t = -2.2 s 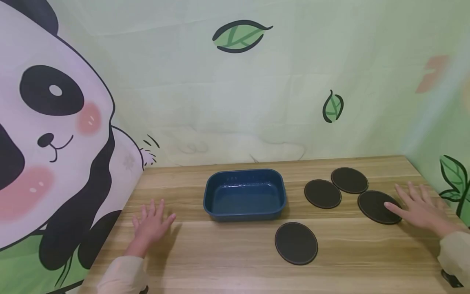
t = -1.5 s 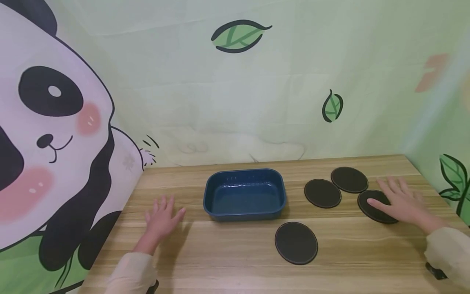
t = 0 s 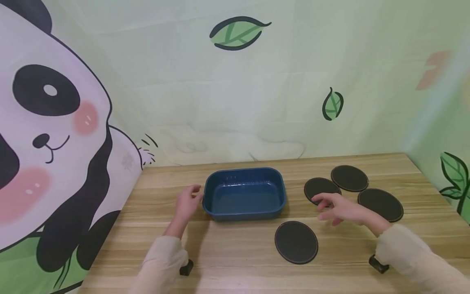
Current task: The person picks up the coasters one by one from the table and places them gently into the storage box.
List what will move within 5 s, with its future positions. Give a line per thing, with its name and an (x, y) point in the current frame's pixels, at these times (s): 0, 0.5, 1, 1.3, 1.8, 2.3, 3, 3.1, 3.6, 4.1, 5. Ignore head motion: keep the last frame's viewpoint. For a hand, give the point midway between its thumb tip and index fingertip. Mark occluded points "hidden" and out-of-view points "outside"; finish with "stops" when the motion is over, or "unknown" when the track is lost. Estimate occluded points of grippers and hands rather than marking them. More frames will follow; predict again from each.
round black coaster: (296, 242) (296, 242) (296, 242) (296, 242) (296, 242) (297, 243) (299, 245) (300, 246) (291, 235) (272, 211) (245, 192)
right hand: (306, 203) (297, 212) (294, 220) (292, 221) (292, 222) (292, 222) (297, 221) (297, 221) (290, 211) (277, 193) (255, 182)

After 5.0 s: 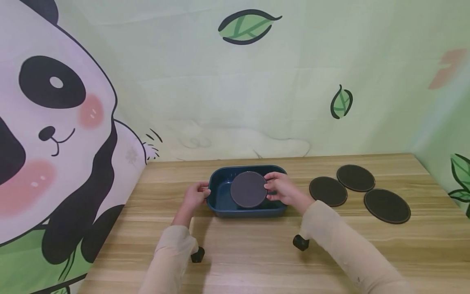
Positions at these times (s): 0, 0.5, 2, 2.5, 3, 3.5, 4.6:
right hand: (259, 180) (257, 183) (277, 168) (308, 163) (327, 163) (341, 168) (348, 178)

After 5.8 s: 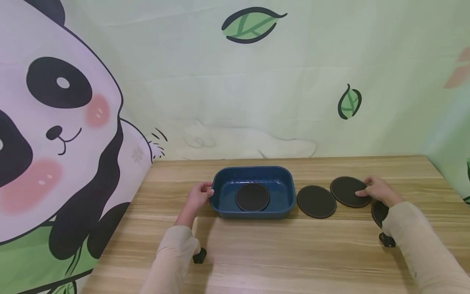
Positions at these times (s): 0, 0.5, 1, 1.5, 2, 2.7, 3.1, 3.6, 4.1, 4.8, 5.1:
round black coaster: (351, 192) (351, 192) (351, 191) (351, 188) (339, 178) (306, 176) (289, 178) (270, 182) (257, 187) (253, 193) (253, 194)
right hand: (347, 185) (346, 190) (353, 181) (352, 177) (340, 168) (310, 165) (294, 167) (277, 171) (264, 175) (260, 182) (261, 183)

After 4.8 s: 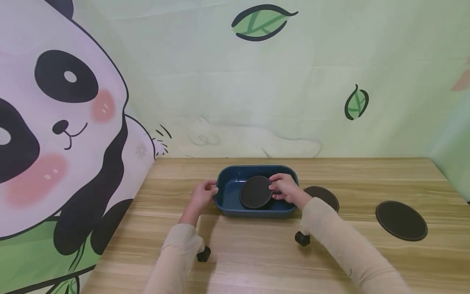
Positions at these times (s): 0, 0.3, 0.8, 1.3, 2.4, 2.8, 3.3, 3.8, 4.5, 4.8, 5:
right hand: (264, 180) (265, 182) (265, 184) (266, 180) (298, 171) (308, 180) (312, 187) (314, 189) (318, 189) (321, 186) (322, 186)

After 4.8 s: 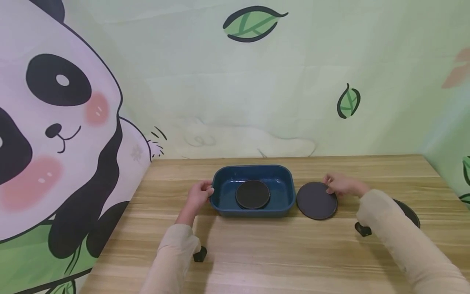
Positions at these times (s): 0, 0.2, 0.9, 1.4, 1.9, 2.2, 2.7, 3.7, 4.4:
round black coaster: (317, 201) (318, 200) (318, 200) (302, 193) (281, 187) (269, 185) (256, 186) (253, 192) (253, 194)
right hand: (316, 185) (317, 184) (316, 182) (301, 176) (285, 172) (275, 171) (263, 174) (261, 182) (262, 184)

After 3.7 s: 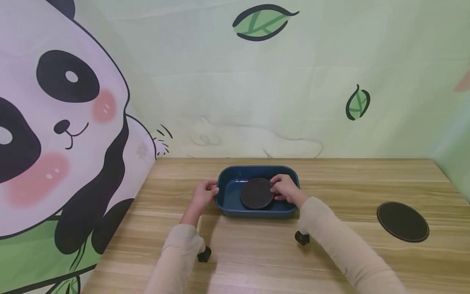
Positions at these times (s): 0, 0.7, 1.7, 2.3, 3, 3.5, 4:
right hand: (266, 183) (267, 185) (283, 175) (311, 170) (351, 178) (368, 189) (377, 198)

